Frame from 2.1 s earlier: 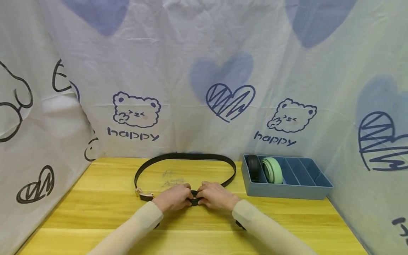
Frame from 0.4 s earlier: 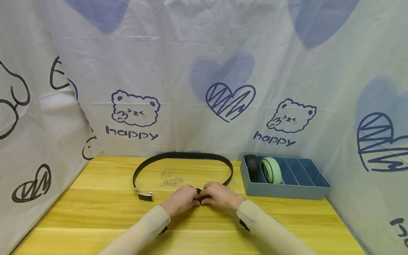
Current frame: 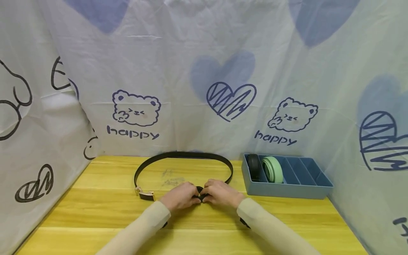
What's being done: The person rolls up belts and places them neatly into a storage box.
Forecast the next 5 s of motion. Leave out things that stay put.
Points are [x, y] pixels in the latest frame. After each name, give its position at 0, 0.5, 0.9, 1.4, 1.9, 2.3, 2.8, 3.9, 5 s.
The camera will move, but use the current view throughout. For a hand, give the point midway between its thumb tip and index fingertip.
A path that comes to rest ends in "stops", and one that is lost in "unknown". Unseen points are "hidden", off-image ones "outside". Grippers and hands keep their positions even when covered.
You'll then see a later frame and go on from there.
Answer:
black belt with gold buckle: [194, 155] [196, 155] [196, 156] [197, 156] [198, 156] [199, 157] [199, 158] [201, 161] [202, 166]

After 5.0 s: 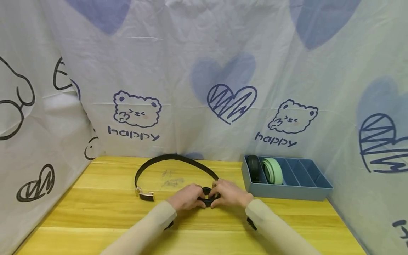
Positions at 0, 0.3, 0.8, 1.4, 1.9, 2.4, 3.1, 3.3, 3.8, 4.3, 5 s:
black belt with gold buckle: [202, 166] [203, 168] [205, 168] [206, 170] [207, 171] [208, 172] [208, 173] [209, 174] [211, 176] [213, 177] [212, 180]

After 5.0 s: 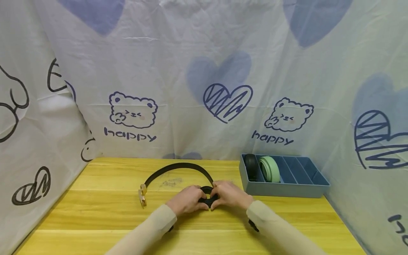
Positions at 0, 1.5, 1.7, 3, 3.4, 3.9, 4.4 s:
black belt with gold buckle: [210, 179] [210, 184] [209, 183] [209, 189] stops

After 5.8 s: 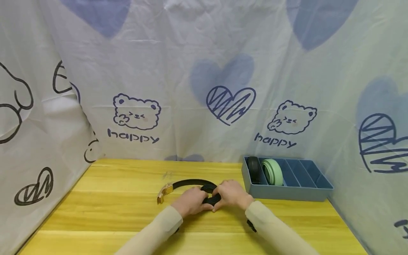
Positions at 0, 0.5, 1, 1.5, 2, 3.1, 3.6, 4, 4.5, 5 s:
black belt with gold buckle: [209, 190] [209, 190] [209, 190] [209, 191] [209, 192] [205, 190] [200, 184] [200, 181] [204, 179] [212, 180]
left hand: [207, 202] [207, 200] [207, 201] [208, 202] [208, 202] [192, 185] [195, 183] [192, 175] [200, 174] [207, 173]
right hand: [211, 199] [210, 199] [212, 199] [211, 199] [211, 202] [207, 196] [199, 189] [198, 180] [206, 173] [209, 174]

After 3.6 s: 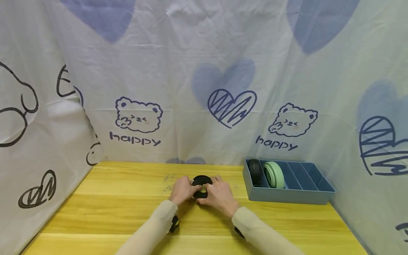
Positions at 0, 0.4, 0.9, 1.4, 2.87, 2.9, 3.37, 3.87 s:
black belt with gold buckle: [201, 186] [201, 183] [206, 181] [214, 182] [291, 169] [291, 170] [287, 175] hidden
left hand: [196, 185] [193, 178] [201, 176] [209, 175] [252, 186] [253, 186] [254, 189] [255, 190]
right hand: [200, 191] [200, 183] [208, 175] [210, 177] [286, 161] [286, 162] [282, 168] unknown

